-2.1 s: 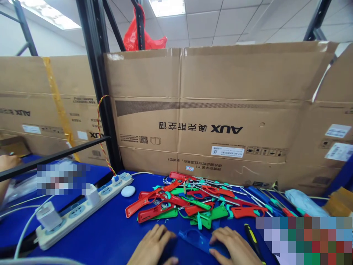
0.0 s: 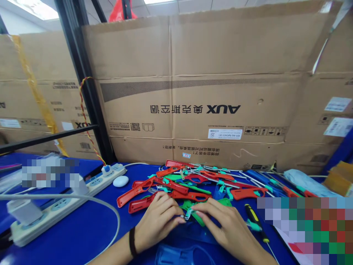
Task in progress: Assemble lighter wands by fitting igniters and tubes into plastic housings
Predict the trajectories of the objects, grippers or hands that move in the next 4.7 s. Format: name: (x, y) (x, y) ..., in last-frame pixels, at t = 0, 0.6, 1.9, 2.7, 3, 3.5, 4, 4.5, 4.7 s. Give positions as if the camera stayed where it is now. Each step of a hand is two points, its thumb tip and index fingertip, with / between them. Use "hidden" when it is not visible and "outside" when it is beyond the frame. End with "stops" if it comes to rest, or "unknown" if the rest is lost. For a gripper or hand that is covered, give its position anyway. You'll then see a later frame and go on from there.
metal tube with teal collar and wired igniter: (226, 217) (224, 223) outside outside outside outside outside stops
left hand: (184, 219)/(183, 217) (184, 222)/(185, 222) (180, 264)/(185, 252) (182, 259)/(186, 252) (183, 253)/(191, 252) outside/(193, 258) outside/(190, 259) outside/(189, 263) (188, 264)/(189, 263)
right hand: (201, 213)/(192, 212) (194, 232)/(193, 223) (199, 258)/(192, 257) (195, 262)/(190, 254) outside/(195, 253) (206, 257)/(200, 262) (204, 250)/(200, 255) outside outside

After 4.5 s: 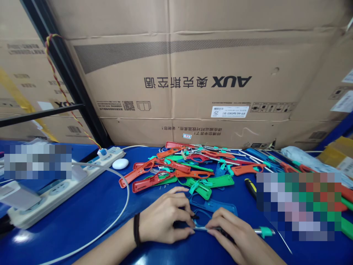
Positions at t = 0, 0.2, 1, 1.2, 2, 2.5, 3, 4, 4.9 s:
translucent blue lighter housing half: (197, 223) (197, 223) (198, 224) (198, 224) (197, 220) (197, 220) (196, 220) (199, 216) (196, 213)
metal tube with teal collar and wired igniter: (240, 230) (240, 231) (246, 239) (246, 239) (247, 239) (245, 239) (244, 238) (250, 236) (236, 221)
left hand: (195, 233)/(196, 230) (195, 232)/(196, 230) (195, 232)/(196, 232) (194, 231)/(196, 231) (191, 226)/(194, 227) (192, 225)/(194, 226) (192, 226)/(192, 226) (195, 223)/(194, 222) (191, 204)/(200, 195)
right hand: (212, 232)/(206, 234) (213, 234)/(205, 236) (213, 232)/(211, 234) (218, 239)/(214, 233) (226, 230)/(218, 228) (226, 230)/(215, 225) (231, 231)/(213, 224) (220, 229)/(211, 219) (197, 218)/(194, 219)

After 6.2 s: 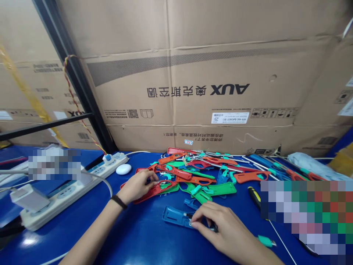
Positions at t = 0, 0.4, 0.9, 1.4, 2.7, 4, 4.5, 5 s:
clear lighter fuel tank: (154, 180) (154, 174) (178, 208) (178, 208) (179, 212) (177, 215) (176, 218) (177, 219)
left hand: (157, 181)/(158, 182) (159, 175)/(159, 178) (174, 209)/(181, 204) (174, 209)/(183, 205) (174, 213)/(184, 209) (175, 214)/(182, 218) (178, 222)/(184, 223) (178, 220)/(187, 218)
right hand: (195, 223)/(192, 225) (196, 220)/(194, 223) (195, 212)/(195, 218) (195, 214)/(195, 218) (196, 215)/(195, 219) (195, 222)/(192, 219) (194, 223)/(190, 221) (194, 223)/(188, 220)

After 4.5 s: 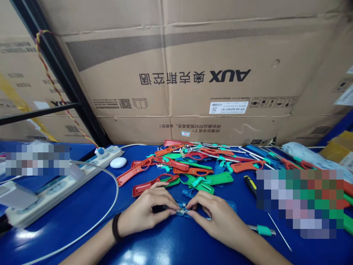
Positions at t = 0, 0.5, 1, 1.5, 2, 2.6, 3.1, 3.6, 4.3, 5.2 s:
metal tube with teal collar and wired igniter: (236, 224) (237, 223) (235, 220) (234, 220) (232, 217) (234, 221) (232, 219) (233, 218) (228, 210) (236, 225)
left hand: (175, 212)/(181, 214) (176, 210)/(185, 209) (177, 212)/(177, 210) (177, 209)/(178, 206) (178, 215)/(175, 213) (178, 216)/(178, 211) (175, 209)/(177, 211) (176, 212)/(180, 212) (173, 216)/(177, 215) (170, 195)/(174, 198)
right hand: (192, 213)/(187, 211) (191, 212)/(186, 210) (191, 212)/(188, 212) (191, 212)/(189, 212) (191, 213)/(188, 213) (190, 214)/(189, 215) (187, 217)/(187, 215) (190, 216)/(188, 215) (197, 215)/(187, 218) (203, 188)/(198, 179)

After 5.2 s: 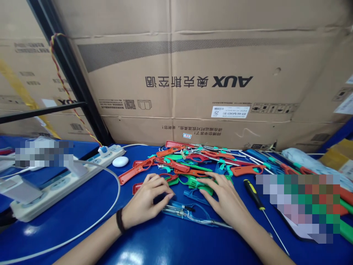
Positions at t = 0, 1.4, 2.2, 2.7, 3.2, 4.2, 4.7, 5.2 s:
small teal plastic trigger: (199, 184) (192, 196) (191, 201) (191, 195) (187, 199) (195, 205) (189, 198) (199, 209)
left hand: (171, 195)/(174, 199) (186, 196)/(190, 191) (191, 197)/(189, 202) (189, 194)/(187, 198) (188, 190)/(180, 205) (191, 209)/(189, 221) (186, 194)/(182, 215) (182, 223)/(186, 208)
right hand: (204, 189)/(199, 180) (193, 204)/(192, 191) (190, 209)/(189, 200) (198, 198)/(193, 194) (193, 204)/(189, 199) (194, 200)/(197, 213) (195, 207)/(193, 206) (210, 214)/(206, 217)

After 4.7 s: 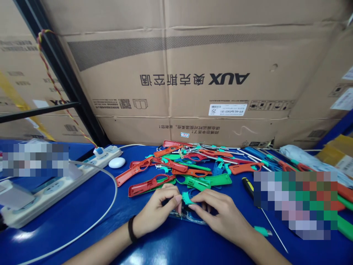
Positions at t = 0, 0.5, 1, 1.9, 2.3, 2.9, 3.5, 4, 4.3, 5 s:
metal tube with teal collar and wired igniter: (234, 226) (234, 226) (233, 220) (232, 219) (229, 215) (230, 215) (229, 212) (230, 214) (227, 211) (226, 211)
small teal plastic trigger: (187, 198) (197, 209) (198, 212) (197, 212) (195, 212) (195, 212) (196, 211) (194, 212) stops
left hand: (184, 195)/(180, 216) (180, 224)/(184, 209) (185, 228)/(191, 211) (186, 229)/(189, 211) (186, 228)/(189, 212) (187, 228)/(189, 212) (187, 224)/(194, 217) (187, 222)/(192, 222) (185, 222)/(190, 221) (187, 222)/(190, 217)
right hand: (193, 207)/(191, 206) (208, 214)/(204, 217) (210, 215)/(207, 221) (208, 214)/(206, 220) (207, 217)/(204, 221) (207, 215)/(203, 222) (216, 219)/(201, 216) (218, 223)/(199, 218) (214, 221)/(200, 222) (214, 216)/(197, 214)

